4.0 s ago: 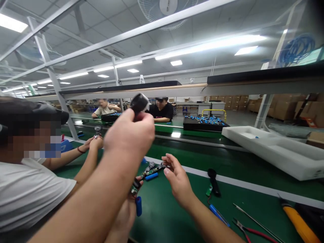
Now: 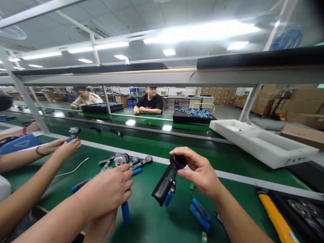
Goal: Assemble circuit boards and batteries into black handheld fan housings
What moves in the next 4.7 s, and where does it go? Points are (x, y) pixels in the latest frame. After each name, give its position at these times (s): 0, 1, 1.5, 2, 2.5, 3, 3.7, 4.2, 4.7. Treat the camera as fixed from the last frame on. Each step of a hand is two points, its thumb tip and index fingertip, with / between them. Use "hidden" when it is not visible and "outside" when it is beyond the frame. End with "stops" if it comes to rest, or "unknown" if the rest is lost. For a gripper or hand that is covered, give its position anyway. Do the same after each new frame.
black fan housing with grey impeller: (169, 179) (173, 198) (154, 228) (146, 227) (151, 198) (150, 197) (152, 202) (154, 200) (155, 201)
narrow green circuit board: (172, 181) (159, 204) hidden hidden hidden (164, 201) (168, 203) (170, 201) (171, 204)
blue battery pack: (169, 198) hidden hidden outside (159, 238) (182, 237) (182, 232) stops
left hand: (120, 175)/(119, 167) (170, 201)/(171, 200) unknown
right hand: (177, 171)/(174, 155) (168, 190)/(161, 174) (166, 215)/(140, 199) (163, 209)/(141, 190) (161, 205)/(160, 182) (169, 201)/(166, 211) (172, 201)/(169, 213) (175, 201)/(171, 211) (176, 207)/(171, 212)

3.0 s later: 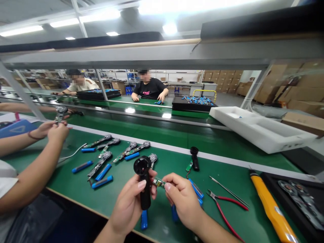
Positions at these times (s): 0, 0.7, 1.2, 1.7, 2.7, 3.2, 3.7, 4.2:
black fan housing with grey impeller: (144, 180) (145, 184) (148, 183) (149, 184) (148, 187) (149, 182) (151, 179) (152, 180)
narrow green circuit board: (158, 183) (162, 185) (165, 183) (165, 186) (166, 188) stops
left hand: (146, 178)/(153, 174) (152, 189)/(156, 180) (155, 188)/(156, 179) (157, 190)/(155, 181) (154, 192)/(155, 183) (156, 190)/(155, 181) (156, 188)/(157, 179) (158, 189)/(159, 181)
right hand: (163, 183)/(160, 191) (166, 183)/(163, 193) (169, 183)/(165, 191) (170, 188)/(164, 193) (170, 186)/(166, 196) (172, 187)/(168, 197) (171, 185)/(168, 195) (172, 187)/(167, 196)

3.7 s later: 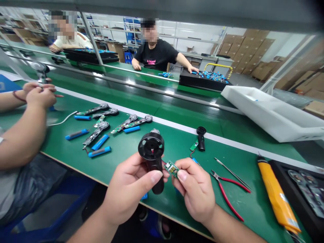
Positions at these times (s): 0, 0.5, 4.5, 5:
black fan housing: hidden hidden (307, 226) (289, 176)

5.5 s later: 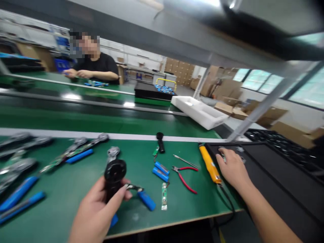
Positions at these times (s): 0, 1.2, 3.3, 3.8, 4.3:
black fan housing with grey impeller: (114, 180) (119, 216) hidden hidden hidden
narrow green circuit board: (133, 188) (135, 193) (132, 179) stops
black fan housing: (223, 156) (230, 161) stops
left hand: (126, 186)/(123, 182) (127, 196)/(132, 200) unknown
right hand: (214, 156)/(212, 154) (131, 197)/(130, 199) unknown

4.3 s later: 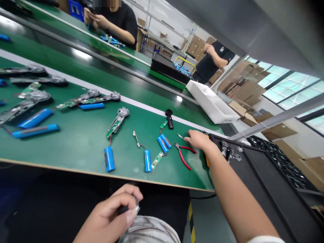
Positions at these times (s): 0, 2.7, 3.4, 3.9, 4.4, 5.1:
black fan housing with grey impeller: hidden (129, 239) outside outside outside (136, 171)
metal tweezers: (185, 140) (188, 220) (192, 147) stops
right hand: (186, 137)/(188, 137) (183, 215)/(171, 216) (154, 216)/(146, 217) (154, 232)/(147, 236) (157, 234)/(148, 240) (142, 183)/(136, 188)

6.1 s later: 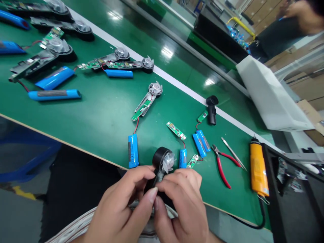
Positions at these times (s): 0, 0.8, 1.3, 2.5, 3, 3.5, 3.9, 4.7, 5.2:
black fan housing with grey impeller: (161, 169) (164, 191) (159, 180) (174, 174) (175, 178) (170, 175) (173, 177) (176, 185) (179, 194)
left hand: (150, 185)/(157, 178) (149, 202)/(156, 214) (149, 203)/(161, 201) (162, 191)/(167, 215) (159, 199)/(164, 224) (152, 200)/(160, 208) (156, 205)/(163, 214) (157, 221)/(165, 235) (151, 228)/(166, 229)
right hand: (163, 193)/(153, 193) (167, 223)/(156, 227) (177, 203)/(168, 217) (174, 202)/(165, 221) (177, 215)/(163, 230) (172, 212)/(155, 209) (174, 210)/(164, 214) (176, 229)/(163, 229) (177, 242)/(162, 237)

